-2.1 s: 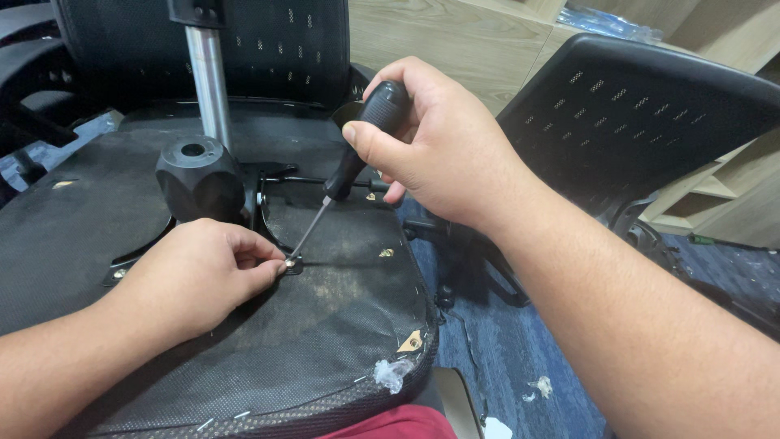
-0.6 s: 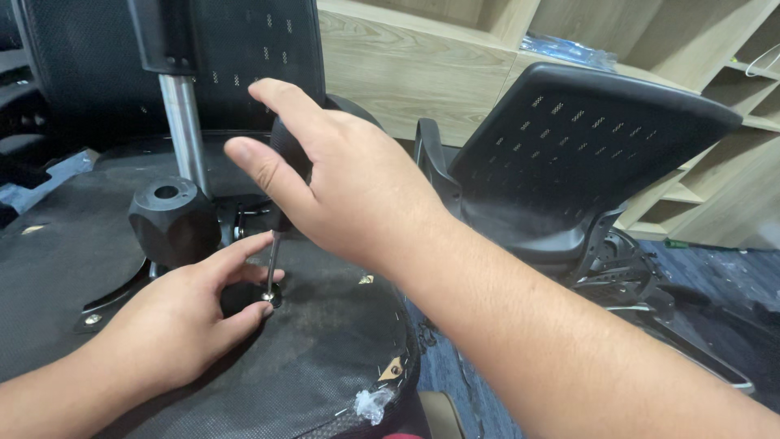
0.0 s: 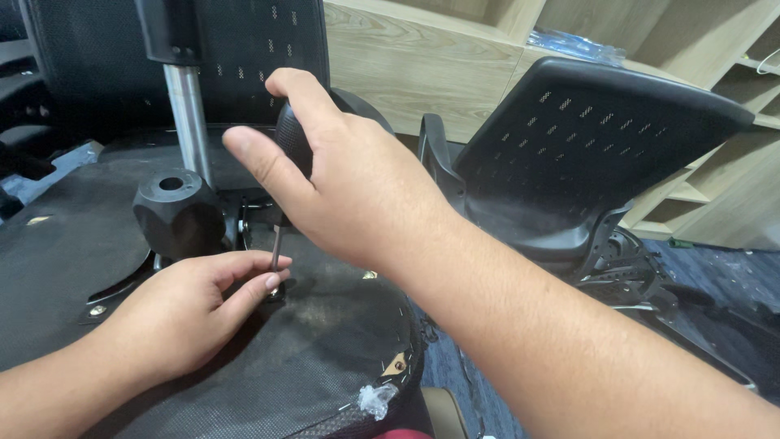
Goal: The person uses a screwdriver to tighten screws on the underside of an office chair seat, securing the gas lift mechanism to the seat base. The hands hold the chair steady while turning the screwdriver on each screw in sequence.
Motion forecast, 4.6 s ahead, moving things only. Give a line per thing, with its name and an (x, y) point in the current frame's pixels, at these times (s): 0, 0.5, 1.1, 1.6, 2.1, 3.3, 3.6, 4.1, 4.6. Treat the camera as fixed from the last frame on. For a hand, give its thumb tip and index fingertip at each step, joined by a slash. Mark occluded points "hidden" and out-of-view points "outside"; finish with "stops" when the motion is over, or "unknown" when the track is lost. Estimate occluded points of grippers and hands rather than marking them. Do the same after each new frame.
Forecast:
black-handled screwdriver: (284, 201) (287, 214) (299, 212) (297, 202) (299, 207) (298, 206) (307, 203) (304, 206) (300, 204)
left hand: (277, 288)/(279, 275) (274, 282)/(284, 273) (282, 285)/(293, 262) (278, 285)/(296, 259) (270, 293)/(289, 272) stops
right hand: (249, 147)/(281, 82) (253, 140)/(258, 106) (254, 162)/(281, 136) (267, 150)/(284, 89) (274, 147)/(291, 124) (285, 161)/(290, 109) (294, 147)/(311, 134) (288, 152)/(307, 134) (292, 160)/(303, 118)

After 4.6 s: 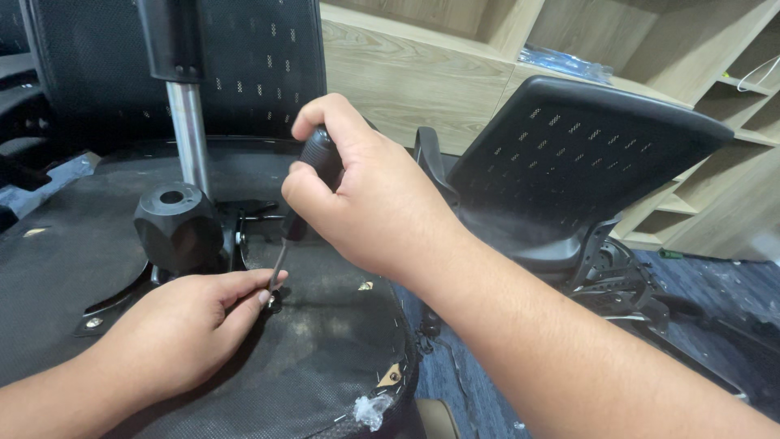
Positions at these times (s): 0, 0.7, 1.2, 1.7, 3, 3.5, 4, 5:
right hand: (292, 175)/(302, 135) (277, 178)/(297, 124) (281, 169)/(299, 122) (281, 173)/(304, 143) (304, 185)/(291, 126) (303, 172)/(283, 133) (302, 170)/(285, 141) (287, 183)/(285, 140)

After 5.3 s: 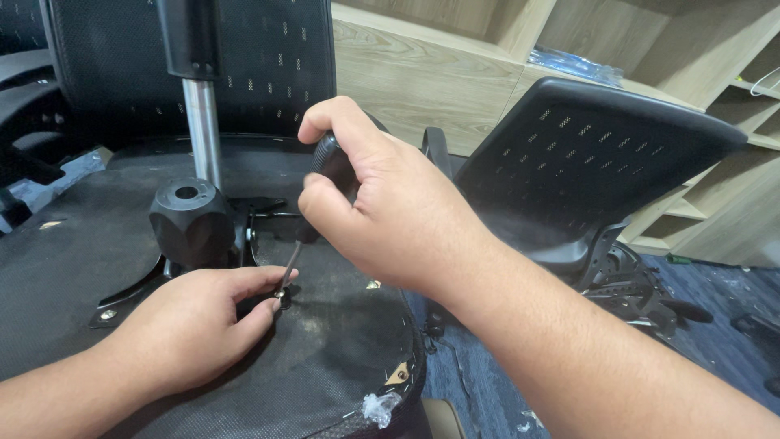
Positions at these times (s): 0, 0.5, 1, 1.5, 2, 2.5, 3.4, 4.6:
right hand: (311, 186)/(309, 135) (307, 188)/(319, 140) (303, 185)/(317, 142) (300, 184)/(309, 140) (308, 177)/(319, 138) (310, 177)/(317, 135) (320, 175)/(323, 140) (295, 178)/(321, 154)

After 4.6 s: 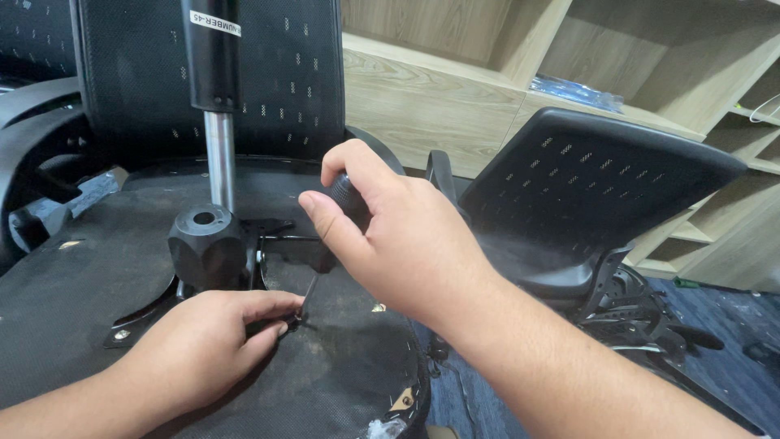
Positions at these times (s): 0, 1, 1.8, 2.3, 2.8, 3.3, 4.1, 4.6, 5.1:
black-handled screwdriver: (328, 250) (336, 221) (380, 261) (381, 265) (381, 260) (380, 259) (373, 235) stops
small silver screw: (296, 317) (291, 313) (133, 187) hidden hidden hidden hidden hidden hidden
black office chair seat with metal mechanism: (213, 287) (213, 287) (213, 287) (213, 287) (213, 287) (213, 287) (213, 287) (210, 295) (223, 301)
left hand: (282, 334)/(298, 313) (290, 323)/(286, 307) (131, 188)/(132, 182) (164, 271)/(164, 273) (136, 271)/(146, 276) (141, 268)/(155, 271) (62, 270)/(32, 255) (74, 252)/(69, 292) (89, 269)/(81, 297)
right hand: (311, 208)/(335, 185) (333, 161)/(354, 147) (403, 212)/(411, 213) (406, 216)/(415, 216) (407, 212)/(412, 214) (410, 209)/(416, 209) (418, 201)/(425, 194) stops

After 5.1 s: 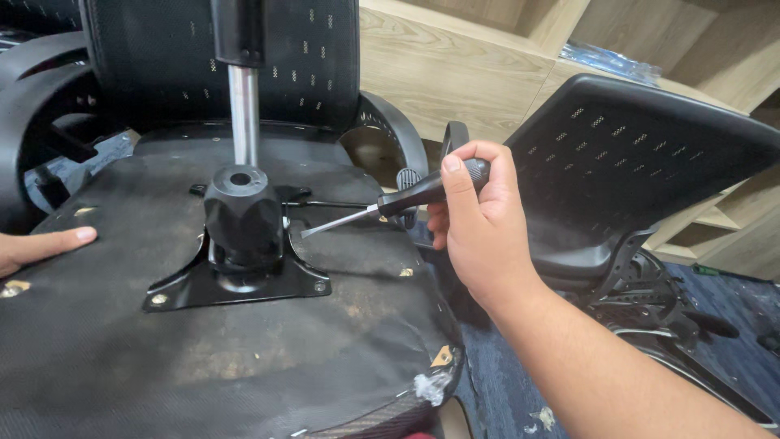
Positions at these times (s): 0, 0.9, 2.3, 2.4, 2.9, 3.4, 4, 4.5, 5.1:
black-handled screwdriver: (400, 200) (332, 234) (228, 252) (207, 239) (143, 200) (144, 198) (139, 200) (129, 197) (126, 214)
left hand: (108, 231)/(102, 258) (126, 338)/(147, 273) (151, 334)/(178, 284) (163, 311)/(172, 294) (169, 305)/(169, 299) (149, 229)/(169, 236) (158, 235)/(184, 254) (156, 245)/(181, 255) (170, 282)/(181, 276)
right hand: (448, 164)/(454, 159) (353, 229)/(389, 173) (243, 236)/(274, 192) (214, 209)/(250, 170) (50, 92)/(128, 119) (82, 113)/(122, 103) (69, 120)/(107, 103) (62, 139)/(70, 100) (74, 152)/(98, 105)

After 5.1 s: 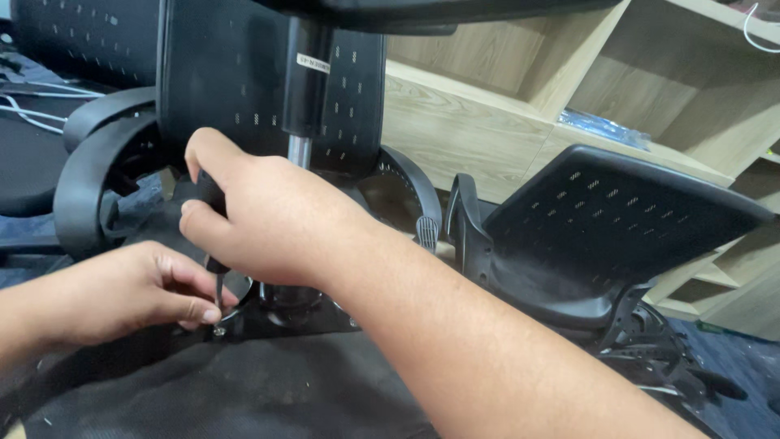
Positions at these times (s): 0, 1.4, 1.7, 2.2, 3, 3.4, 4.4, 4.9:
black-handled screwdriver: (217, 259) (281, 265) (268, 264) (234, 259) (210, 281) (210, 265) (227, 242) (230, 248)
left hand: (218, 316)/(224, 311) (189, 343)/(170, 333) (187, 343)/(168, 333) (197, 309)/(202, 304) (216, 303)/(218, 309) (213, 301)/(223, 308) (212, 298)/(223, 300) (220, 304)/(231, 308)
right hand: (191, 210)/(205, 173) (289, 210)/(332, 225) (266, 209)/(317, 218) (217, 193)/(253, 180) (179, 196)/(204, 195) (183, 188)/(210, 183) (199, 192)/(227, 169) (194, 180)/(237, 176)

